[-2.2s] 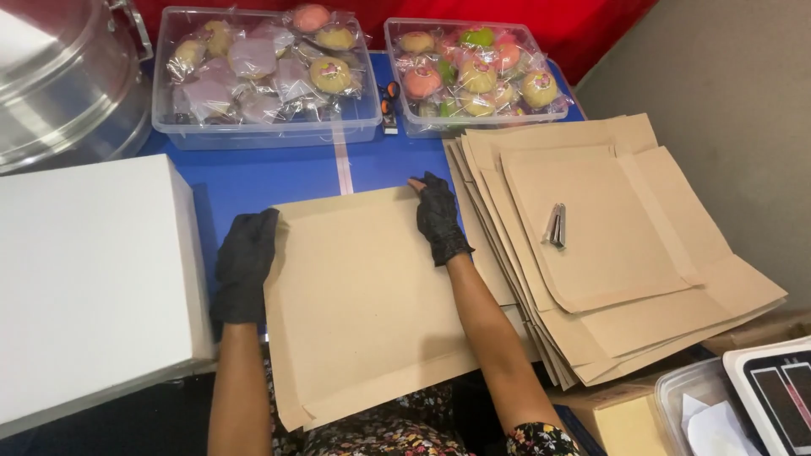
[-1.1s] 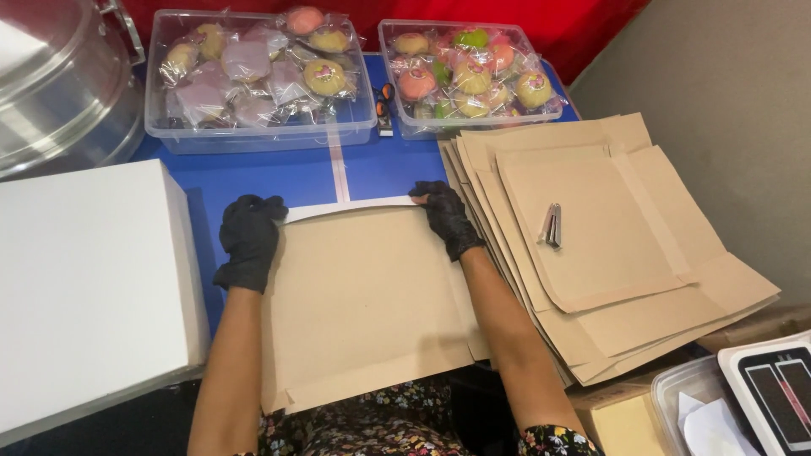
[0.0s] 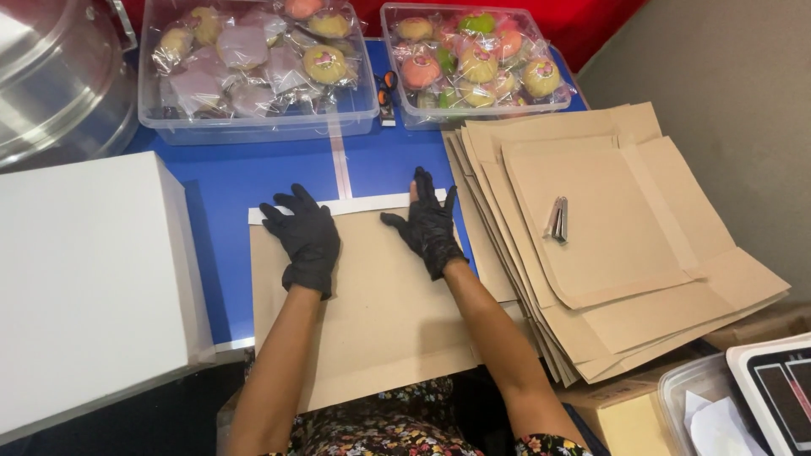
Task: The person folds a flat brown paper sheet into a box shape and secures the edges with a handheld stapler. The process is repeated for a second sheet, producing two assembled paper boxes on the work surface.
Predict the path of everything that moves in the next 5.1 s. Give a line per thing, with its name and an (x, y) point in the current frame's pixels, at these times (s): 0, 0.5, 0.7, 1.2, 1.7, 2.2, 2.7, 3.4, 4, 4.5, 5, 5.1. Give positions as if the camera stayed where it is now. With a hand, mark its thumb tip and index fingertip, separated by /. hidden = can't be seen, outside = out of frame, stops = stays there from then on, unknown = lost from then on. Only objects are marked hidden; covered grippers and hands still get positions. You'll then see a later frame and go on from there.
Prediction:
brown paper sheet with white underside: (365, 298) (363, 297) (362, 297) (363, 299) (367, 294) (364, 292) (362, 293) (370, 295) (367, 295) (371, 307) (361, 295) (369, 280)
left hand: (321, 207)/(296, 184) (333, 223)/(332, 188) (353, 224)/(362, 190) (356, 231)/(363, 200) (360, 229)/(355, 203) (346, 232)/(343, 202) (335, 230)/(331, 202) (330, 239)/(335, 210) (336, 232)/(336, 203) (339, 228)/(331, 213) (331, 178)/(314, 162) (309, 174)/(290, 162)
right hand: (378, 214)/(409, 176) (402, 209)/(432, 173) (402, 207)/(429, 175) (397, 219)/(415, 185) (349, 225)/(348, 193) (372, 213)/(382, 181) (367, 215)/(373, 181) (383, 206)/(409, 171) (410, 196)/(420, 177) (416, 190)/(417, 173) (345, 181)/(345, 157) (361, 183)/(363, 163)

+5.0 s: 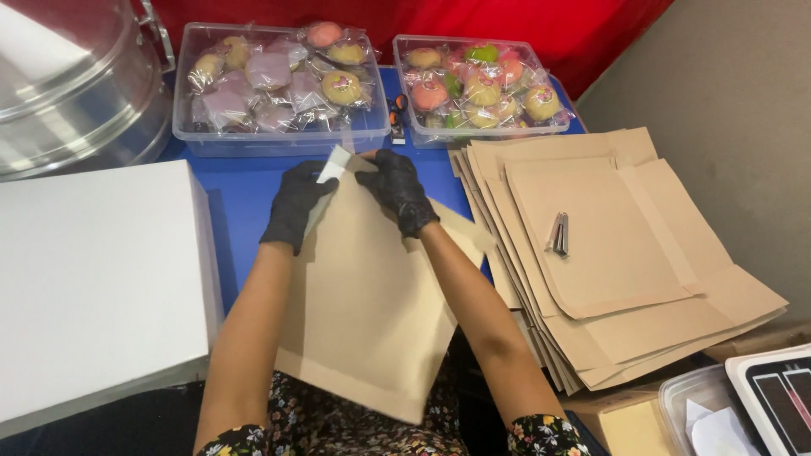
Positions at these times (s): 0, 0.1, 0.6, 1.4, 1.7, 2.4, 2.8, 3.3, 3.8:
brown paper sheet with white underside: (367, 286) (376, 273) (386, 302) (386, 287) (387, 290) (385, 294) (383, 292) (386, 298) (381, 290)
left hand: (344, 176)/(328, 163) (323, 173)/(306, 162) (309, 210)/(306, 198) (304, 194)/(298, 199) (306, 199)/(302, 203) (331, 228)/(327, 200) (343, 224)/(328, 195) (341, 217)/(325, 202) (337, 221)/(325, 195)
right hand: (357, 177)/(357, 155) (371, 180)/(374, 162) (387, 209)/(387, 198) (395, 191)/(396, 193) (396, 196)/(399, 191) (323, 217)/(322, 195) (361, 215)/(366, 191) (337, 220)/(342, 191) (352, 216)/(371, 182)

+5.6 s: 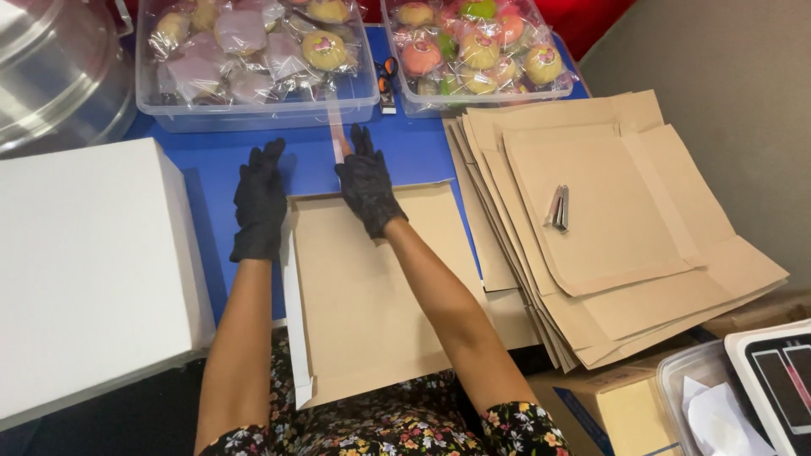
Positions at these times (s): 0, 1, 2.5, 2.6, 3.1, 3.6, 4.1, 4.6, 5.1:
brown paper sheet with white underside: (380, 286) (389, 299) (391, 290) (390, 290) (390, 304) (393, 301) (391, 286) (386, 286) (379, 274)
left hand: (276, 169)/(280, 143) (290, 183)/(294, 150) (307, 170)/(300, 132) (303, 176)/(302, 133) (285, 193)/(277, 145) (335, 199)/(337, 173) (341, 196)/(342, 189) (336, 195)/(333, 189) (316, 207)/(307, 198)
right hand: (338, 170)/(342, 136) (325, 191)/(322, 158) (391, 160)/(382, 125) (357, 158)/(350, 123) (375, 180)/(360, 133) (418, 162)/(419, 129) (431, 183)/(424, 164) (422, 161)/(425, 154) (399, 153)/(408, 141)

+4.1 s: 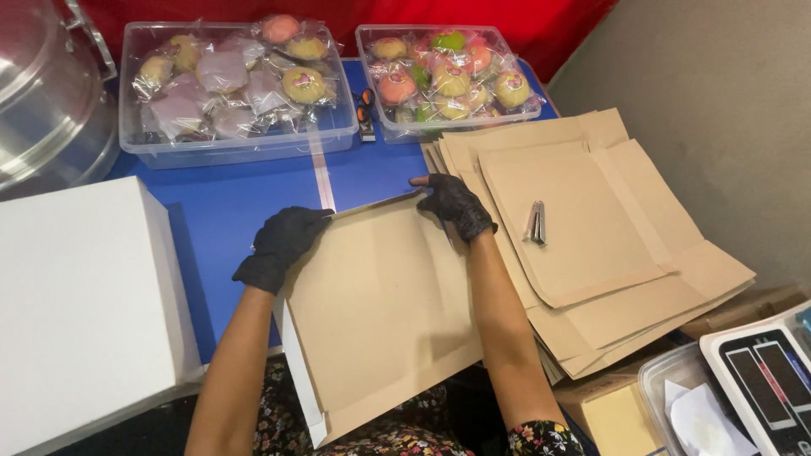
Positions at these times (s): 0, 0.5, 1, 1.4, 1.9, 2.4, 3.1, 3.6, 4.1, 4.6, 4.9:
brown paper sheet with white underside: (380, 304) (375, 304) (368, 292) (366, 288) (356, 310) (361, 312) (363, 287) (363, 294) (377, 293) (378, 283) (378, 282)
left hand: (328, 217)/(329, 211) (323, 217)/(319, 211) (303, 229)/(294, 221) (304, 235)/(296, 231) (288, 216)/(279, 201) (282, 214)/(288, 209) (267, 214)/(267, 195) (270, 224)/(257, 208) (295, 220)/(294, 220) (313, 243)/(306, 217) (308, 242)/(306, 217)
right hand: (415, 201)/(408, 183) (405, 180)/(408, 174) (383, 173)/(390, 162) (356, 175)/(363, 155) (297, 223)/(298, 199) (313, 217)/(315, 204) (347, 213)/(349, 204) (347, 206)/(347, 210) (298, 217)/(303, 209) (295, 205)/(296, 200) (321, 207)/(322, 198)

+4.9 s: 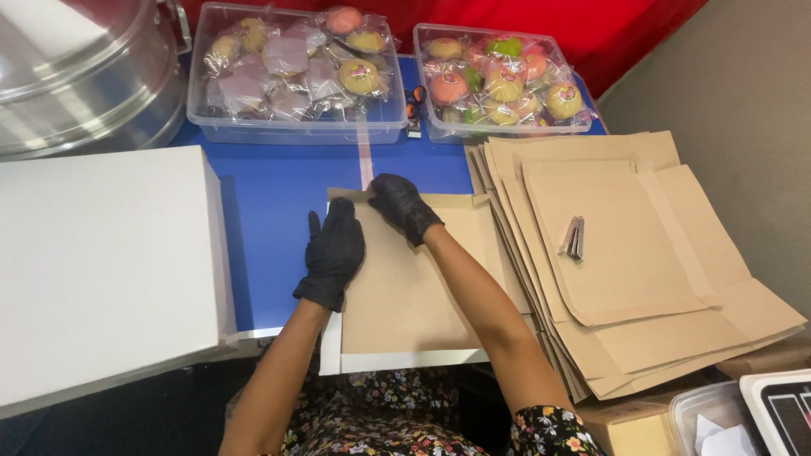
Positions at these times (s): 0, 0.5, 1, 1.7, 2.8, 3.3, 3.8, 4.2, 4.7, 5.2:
brown paper sheet with white underside: (413, 279) (405, 290) (399, 283) (399, 282) (395, 284) (401, 285) (396, 273) (397, 284) (399, 300) (385, 312)
left hand: (349, 230)/(351, 206) (319, 231)/(331, 186) (310, 240)/(330, 201) (313, 235)/(333, 200) (337, 234)/(336, 204) (340, 238)/(345, 208) (313, 217)/(294, 175) (314, 202)/(300, 190) (319, 252)/(313, 210) (339, 285)/(337, 262)
right hand: (366, 198)/(368, 189) (367, 203)/(367, 204) (426, 188)/(425, 172) (464, 204)/(461, 199) (362, 220)/(370, 197) (370, 212)/(394, 183) (386, 195)/(414, 170) (319, 200)/(333, 168) (390, 203)/(410, 173) (318, 234)/(321, 195)

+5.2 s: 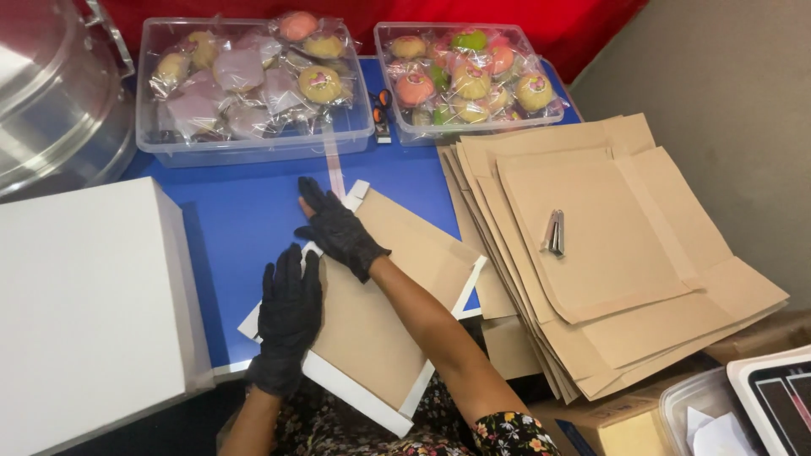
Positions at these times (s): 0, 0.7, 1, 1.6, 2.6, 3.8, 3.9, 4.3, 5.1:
brown paper sheet with white underside: (367, 304) (364, 290) (364, 294) (366, 269) (372, 276) (372, 269) (373, 269) (376, 277) (371, 281)
left hand: (318, 281)/(314, 258) (328, 300)/(295, 271) (317, 299)/(285, 280) (292, 211)/(286, 199) (299, 195)/(303, 191) (320, 199)/(310, 185) (324, 200)/(308, 190) (323, 206)/(305, 195) (372, 222)/(365, 189)
right hand: (293, 232)/(293, 193) (355, 201)/(350, 176) (453, 210)/(444, 205) (435, 204)/(439, 193) (439, 197)/(438, 195) (411, 185)/(413, 180) (403, 191)/(409, 178) (393, 201)/(414, 186) (359, 219)/(362, 185)

